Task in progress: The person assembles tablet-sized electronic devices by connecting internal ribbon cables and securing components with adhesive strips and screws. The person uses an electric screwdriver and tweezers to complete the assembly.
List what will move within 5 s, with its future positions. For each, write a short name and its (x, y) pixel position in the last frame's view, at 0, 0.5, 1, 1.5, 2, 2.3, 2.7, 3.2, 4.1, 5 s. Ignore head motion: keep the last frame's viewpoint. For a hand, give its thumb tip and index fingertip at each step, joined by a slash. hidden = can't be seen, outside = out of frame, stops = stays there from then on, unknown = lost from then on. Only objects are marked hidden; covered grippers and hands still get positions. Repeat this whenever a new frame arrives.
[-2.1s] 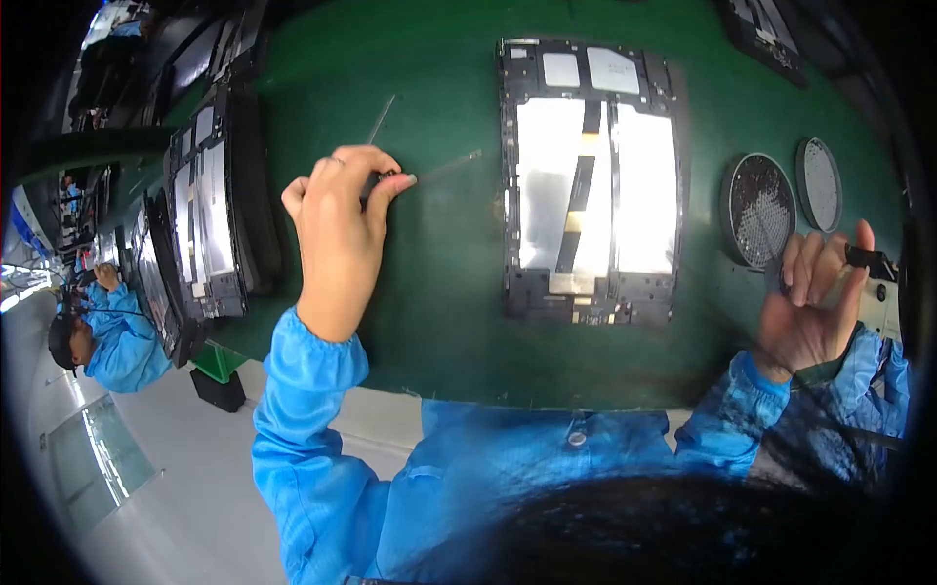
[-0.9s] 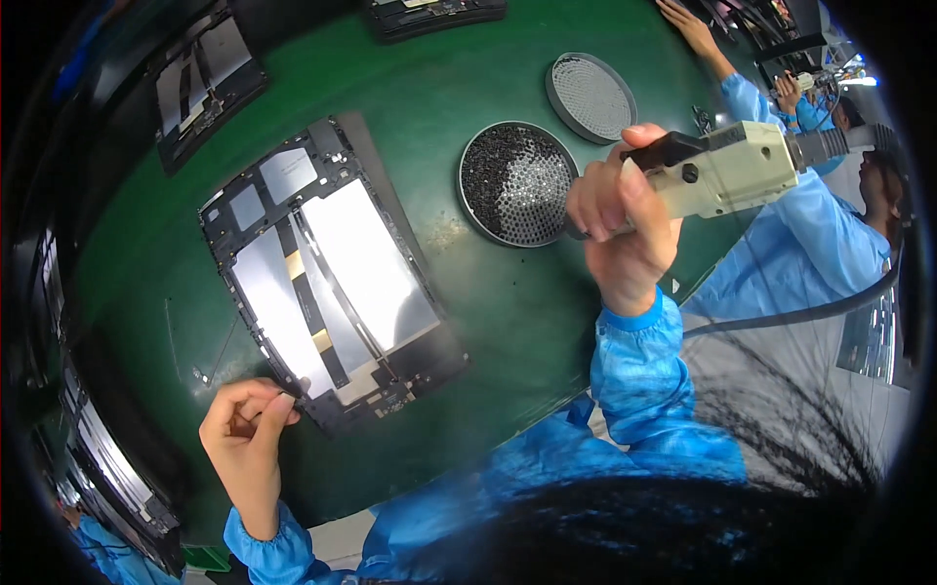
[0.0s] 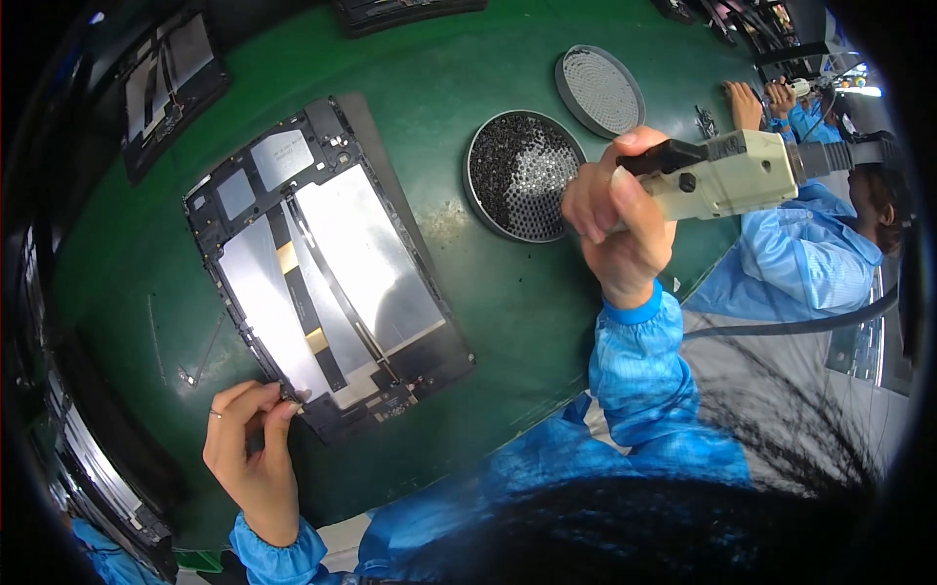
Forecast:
beige electric screwdriver: (710, 178) (691, 153) (736, 196) (734, 188) (749, 212) (449, 443) (216, 486) (220, 456) (206, 431) (728, 196)
small black flex connector: (291, 398) (285, 400) (295, 385) (302, 388) (290, 377) (296, 384) (300, 376) hidden hidden hidden
left hand: (286, 403)/(271, 394) (280, 407)/(266, 392) (305, 395)/(282, 377) (311, 401)/(281, 390) (295, 391)/(269, 377) (299, 395)/(268, 362) (307, 394)/(270, 350) (301, 391)/(266, 348) (303, 392)/(270, 348) (288, 390)/(248, 338)
right hand: (622, 172)/(615, 132) (600, 150)/(599, 94) (699, 185)/(670, 126) (698, 183)/(664, 123) (720, 196)/(688, 136) (380, 359)/(292, 254) (188, 432)/(157, 350) (193, 410)/(185, 337) (178, 394)/(173, 332) (656, 169)/(666, 136)

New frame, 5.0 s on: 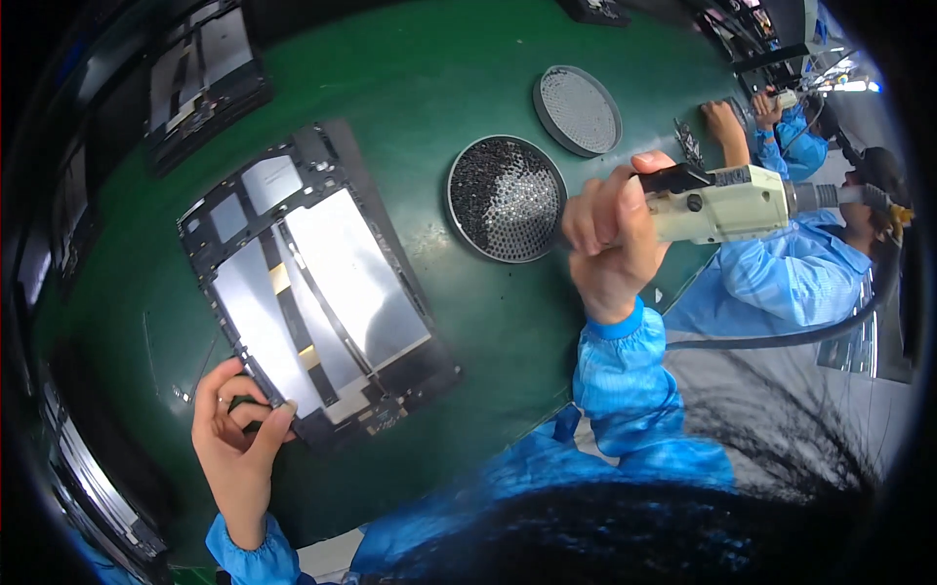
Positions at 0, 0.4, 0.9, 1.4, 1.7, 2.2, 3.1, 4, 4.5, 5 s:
tablet chassis with silver panels: (315, 285) (315, 285) (315, 285) (315, 285) (315, 285) (315, 285) (315, 285) (315, 285) (191, 83) (151, 106)
tablet chassis with silver panels: (205, 80) (205, 80) (205, 80) (205, 80) (205, 80) (205, 80) (205, 80) (205, 80) (205, 80) (77, 190)
beige electric screwdriver: (706, 206) (689, 185) (682, 160) (680, 178) (709, 181) (250, 509) (226, 512) (303, 426) (769, 206) (758, 178)
left hand: (283, 408)/(244, 358) (283, 417)/(240, 367) (278, 414)/(246, 367) (280, 416)/(240, 365) (292, 414)/(258, 359) (273, 398)/(255, 370) (278, 401)/(258, 373) (274, 413)/(250, 385) (245, 151)/(218, 119) (112, 248)/(65, 230)
right hand: (633, 185)/(643, 151) (605, 171)/(603, 137) (587, 184)/(586, 149) (584, 154)/(582, 131) (628, 170)/(615, 131) (213, 472)/(214, 395) (214, 463)/(217, 428) (241, 460)/(247, 447) (704, 216)/(651, 104) (709, 173)/(662, 107)

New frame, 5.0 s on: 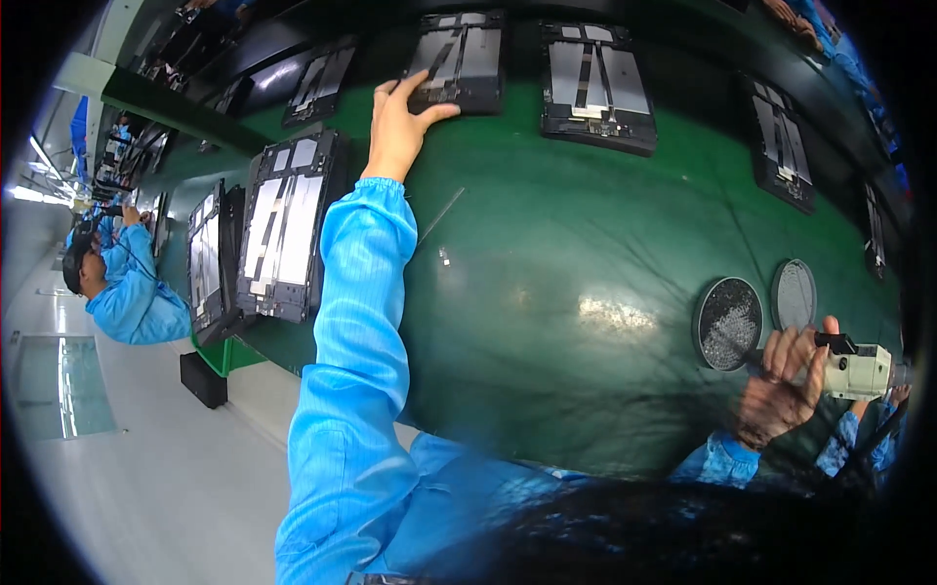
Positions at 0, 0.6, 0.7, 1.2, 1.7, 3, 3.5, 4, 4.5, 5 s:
tablet chassis with silver panels: (458, 61) (558, 219) (589, 267) (610, 268) stops
beige electric screwdriver: (846, 370) (829, 374) (823, 379) (814, 375) (812, 364) (831, 393) (692, 340) (642, 310) (634, 303) (662, 307)
small black flex connector: (444, 257) (444, 257) (444, 257) (432, 254) (441, 249) (553, 317) (558, 317) (555, 319) (557, 319) hidden
left hand: (449, 120)/(413, 72) (467, 312)/(457, 271) (508, 339)/(495, 295) (426, 267)/(423, 246) (437, 261)/(435, 243) (545, 322)/(552, 308) (548, 324)/(547, 307) (549, 325)/(540, 309) (552, 326)/(543, 306) (545, 330)/(560, 304)
right hand: (826, 353)/(825, 308) (789, 344)/(798, 321) (782, 346)/(796, 324) (774, 345)/(787, 327) (768, 337)/(780, 319) (813, 354)/(818, 322) (629, 295)/(648, 260) (603, 284)/(611, 257) (609, 277)/(607, 252) (649, 285)/(633, 252)

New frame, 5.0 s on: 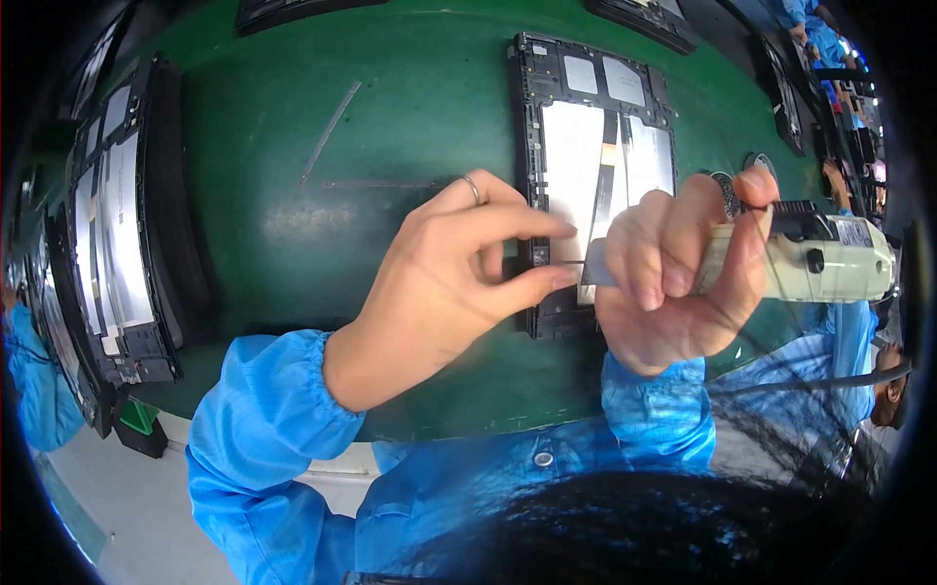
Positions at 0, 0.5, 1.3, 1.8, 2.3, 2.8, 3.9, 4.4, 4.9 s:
beige electric screwdriver: (802, 263) (802, 278) (765, 259) (753, 237) (849, 294) (817, 274) (813, 266) (790, 310) (761, 291)
left hand: (531, 277)/(550, 236) (535, 273)/(550, 253) (537, 283)/(517, 224) (538, 271)/(519, 217) (500, 272)/(473, 162) (493, 274)/(460, 168) (523, 277)/(502, 168) (537, 251)/(508, 169) (544, 244)/(517, 163)
right hand: (766, 221)/(745, 168) (770, 249)/(742, 185) (668, 207)/(662, 168) (562, 203)/(591, 179) (808, 253)/(817, 213) (778, 231)/(787, 218) (785, 215)/(781, 207) (690, 270)/(731, 228) (684, 251)/(707, 204)

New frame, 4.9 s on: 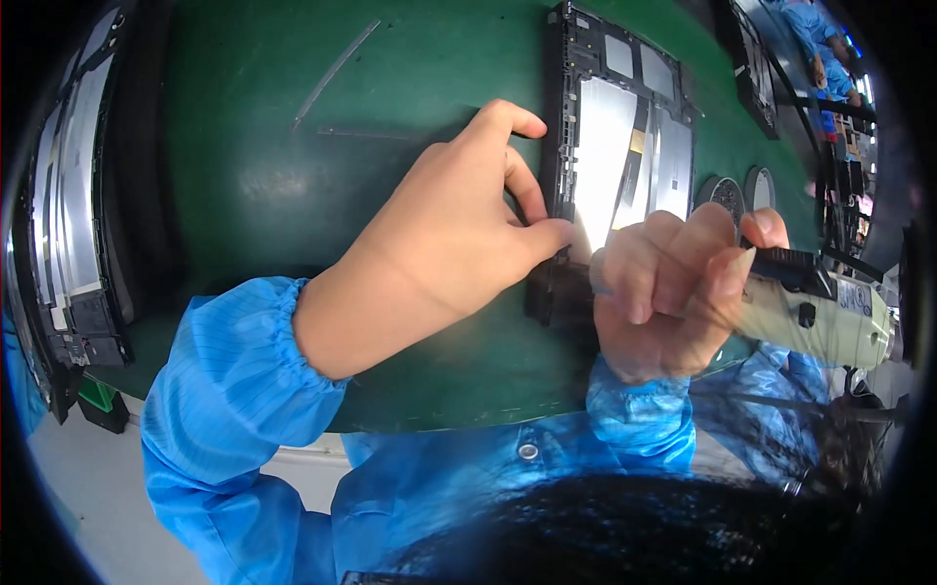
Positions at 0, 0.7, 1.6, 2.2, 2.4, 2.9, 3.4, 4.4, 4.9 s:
tablet chassis with silver panels: (622, 146) (622, 146) (622, 146) (622, 146) (622, 146) (622, 146) (622, 146) (622, 146) (581, 150)
beige electric screwdriver: (798, 310) (811, 281) (809, 270) (815, 287) (814, 279) (829, 299) (754, 330) (728, 309) (818, 332)
left hand: (558, 231)/(535, 141) (506, 228)/(473, 139) (504, 222)/(479, 134) (519, 218)/(489, 137) (507, 221)/(480, 137) (516, 225)/(486, 136) (493, 222)/(477, 135) (509, 228)/(483, 132) (527, 288)/(536, 206)
right hand: (729, 260)/(755, 216) (785, 238)/(792, 224) (774, 240)/(781, 217) (794, 249)/(797, 231) (787, 243)/(792, 224) (782, 273)/(798, 239) (626, 268)/(675, 211) (566, 251)/(621, 220) (799, 302)/(803, 270)

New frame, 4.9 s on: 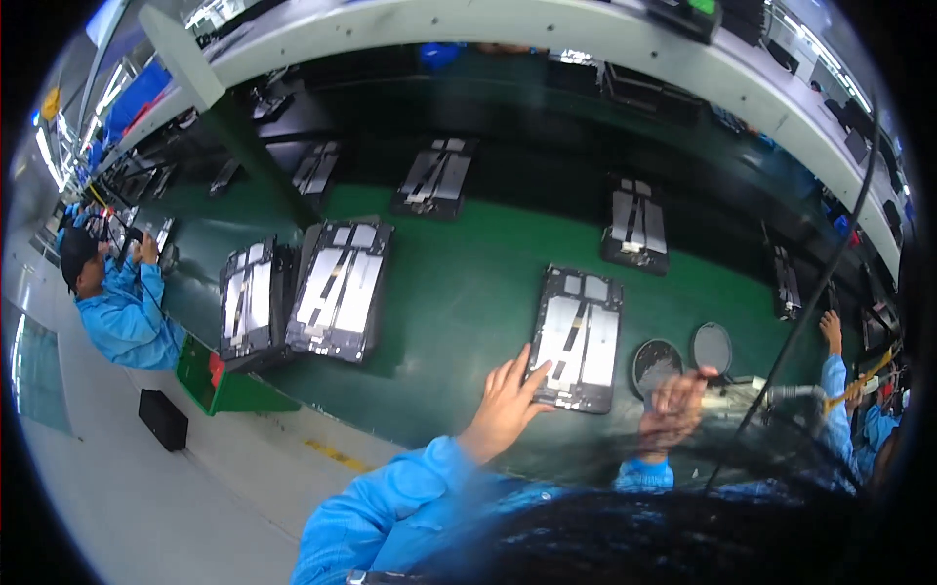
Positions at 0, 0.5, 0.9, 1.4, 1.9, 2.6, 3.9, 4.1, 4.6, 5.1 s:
tablet chassis with silver panels: (577, 338) (523, 226) (530, 191) (530, 191) (530, 191) (529, 194) (610, 359) stops
tablet chassis with silver panels: (435, 178) (435, 178) (435, 178) (432, 177) (346, 274) (342, 286) stops
beige electric screwdriver: (732, 396) (731, 381) (682, 355) (707, 338) (733, 357) (754, 370) hidden hidden (731, 347) (722, 342)
left hand: (549, 405)/(550, 362) (486, 246)/(477, 231) (416, 176)/(385, 166) (427, 164)/(413, 175) (299, 262)/(294, 255) (511, 251)/(501, 203) (549, 387)/(546, 358) (587, 293)/(583, 178) outside unknown
right hand: (703, 383)/(704, 364) (689, 377)/(691, 362) (628, 356)/(636, 339) (665, 341)/(668, 330) (692, 352)/(694, 343) (713, 362)/(717, 348) (694, 319)/(727, 312) (685, 313)/(730, 309) (681, 359)/(738, 364) (599, 449)/(632, 418)

